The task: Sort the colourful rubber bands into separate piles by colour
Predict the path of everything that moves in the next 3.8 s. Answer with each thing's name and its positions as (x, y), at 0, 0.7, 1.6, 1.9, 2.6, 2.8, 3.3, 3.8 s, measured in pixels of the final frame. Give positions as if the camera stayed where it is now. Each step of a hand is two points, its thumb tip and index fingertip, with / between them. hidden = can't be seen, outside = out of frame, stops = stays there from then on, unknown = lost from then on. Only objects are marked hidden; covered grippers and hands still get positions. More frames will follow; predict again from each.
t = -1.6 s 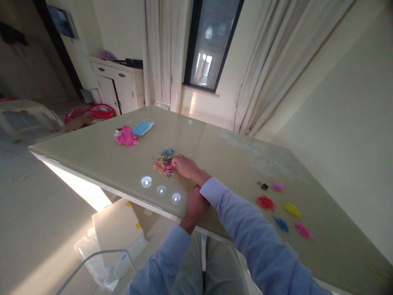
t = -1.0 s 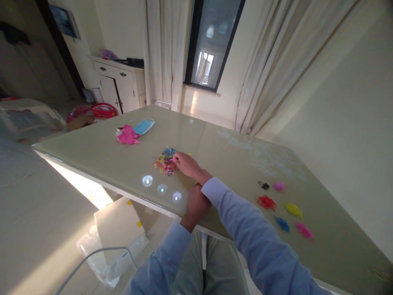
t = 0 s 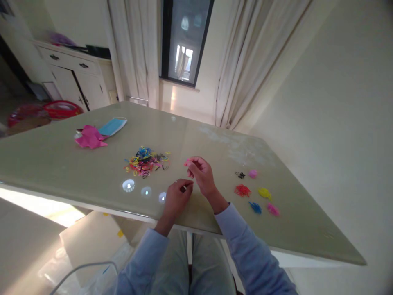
pink rubber band: (187, 164) (252, 197) (258, 205) (266, 211) (289, 218) (286, 215) (281, 213) hidden
left hand: (190, 185)/(193, 184) (193, 187)/(190, 185) (191, 187)/(188, 185) (191, 187)/(187, 184) (189, 187)/(184, 183) (190, 187)/(185, 183) (190, 187)/(185, 183) (192, 186)/(190, 185)
right hand: (188, 162)/(188, 162) (254, 199)/(255, 195) (260, 207)/(259, 203) (267, 212)/(267, 207) (295, 220)/(292, 219) (289, 214)/(286, 212) (283, 212)/(280, 209) (231, 206)/(225, 205)

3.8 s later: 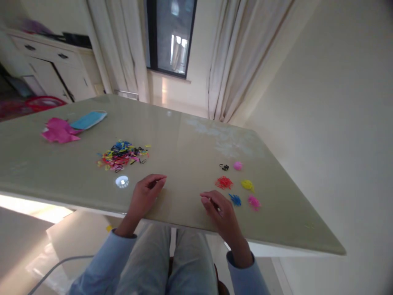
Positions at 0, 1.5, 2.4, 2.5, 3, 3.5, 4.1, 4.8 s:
pink rubber band: hidden hidden (129, 144) (128, 144) (133, 147) (175, 167) (204, 180) (259, 191)
left hand: (165, 179)/(166, 179) (136, 157)/(136, 160) (133, 145)/(129, 148) (133, 146)/(127, 146) (136, 147)/(133, 147) (173, 166)/(173, 165) (200, 177)/(202, 177) (254, 192)/(260, 191)
right hand: (204, 199)/(199, 199) (196, 201)/(193, 201) stops

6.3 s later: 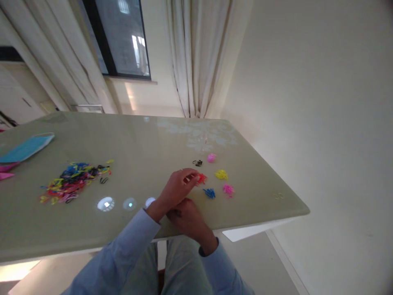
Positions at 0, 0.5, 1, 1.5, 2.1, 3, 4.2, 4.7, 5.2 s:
pink rubber band: hidden hidden hidden hidden (66, 188) (80, 176) (233, 190) (233, 188) (219, 184)
left hand: (198, 178)/(199, 176) (132, 196)/(138, 195) (125, 195)/(132, 196) (125, 198)/(132, 197) (128, 198)/(136, 196) (124, 195)/(129, 199) (122, 199)/(123, 196) stops
right hand: (169, 210)/(163, 213) (168, 202)/(165, 205) (102, 184)/(97, 184) (64, 199)/(71, 200) (70, 187)/(68, 193) (75, 176)/(88, 181) (233, 188)/(232, 189) (235, 187)/(231, 187) (220, 187)/(218, 184)

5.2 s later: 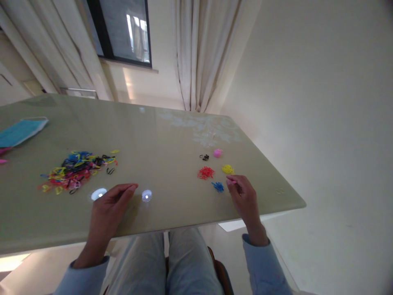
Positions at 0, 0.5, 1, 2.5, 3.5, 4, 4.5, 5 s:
right hand: (231, 181)/(228, 178) (240, 176)/(232, 176) (241, 180)/(233, 181) (253, 185)/(246, 182) (249, 187)/(244, 182) (249, 186)/(245, 181) (219, 190)/(214, 185) (169, 192)/(165, 190)

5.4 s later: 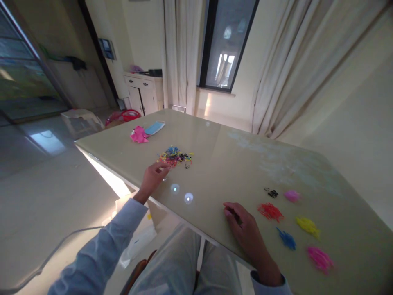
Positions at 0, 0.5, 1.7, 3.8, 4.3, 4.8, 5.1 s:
pink rubber band: hidden hidden (170, 170) (320, 248) hidden hidden hidden
left hand: (170, 168)/(170, 168) (169, 169)/(170, 168) (172, 169)/(171, 173) (317, 246)/(314, 252) (309, 241)/(311, 246) (246, 197)/(251, 197) (203, 186)/(207, 186)

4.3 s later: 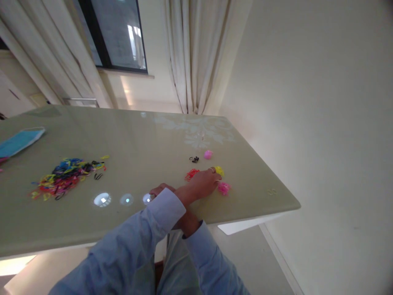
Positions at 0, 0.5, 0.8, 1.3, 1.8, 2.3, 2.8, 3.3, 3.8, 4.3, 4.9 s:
light pink rubber band: hidden hidden hidden hidden hidden hidden (92, 166) (85, 165) (92, 178) (134, 186) (196, 192)
left hand: (216, 182)/(219, 184) (160, 178)/(167, 175) (117, 189)/(122, 188) (107, 189)/(116, 186) (104, 187)/(112, 184) (104, 187)/(112, 185) (104, 188)/(112, 185) (103, 187)/(111, 184) (99, 187)/(107, 185) (99, 188)/(105, 184) (98, 191)/(101, 185)
right hand: (153, 206)/(151, 198) (156, 198)/(147, 199) (154, 197)/(151, 198) (108, 176)/(106, 174) (96, 174)/(94, 172) (97, 170)/(98, 171) (94, 168)/(94, 171) (85, 164)/(87, 169) (92, 173)/(98, 179) (133, 183)/(137, 190) (198, 191)/(199, 201)

